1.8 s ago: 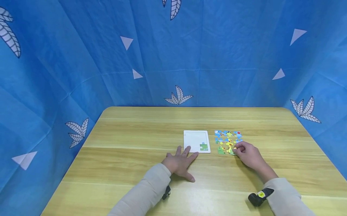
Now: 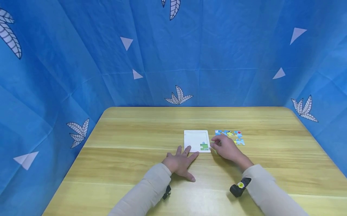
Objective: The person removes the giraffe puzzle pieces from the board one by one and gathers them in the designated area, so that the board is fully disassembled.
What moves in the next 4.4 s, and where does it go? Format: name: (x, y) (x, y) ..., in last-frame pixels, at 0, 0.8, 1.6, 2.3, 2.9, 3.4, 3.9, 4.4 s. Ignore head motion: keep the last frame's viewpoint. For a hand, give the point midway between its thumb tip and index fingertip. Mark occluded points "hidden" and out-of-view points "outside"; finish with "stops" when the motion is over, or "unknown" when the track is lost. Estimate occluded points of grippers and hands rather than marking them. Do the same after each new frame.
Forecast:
green corner puzzle piece with blue tab: (204, 146) (204, 147) (204, 144) (224, 141) (238, 144) (242, 151) stops
right hand: (212, 142) (203, 144) (204, 142) (224, 136) (237, 138) (243, 143) (243, 146) (243, 147)

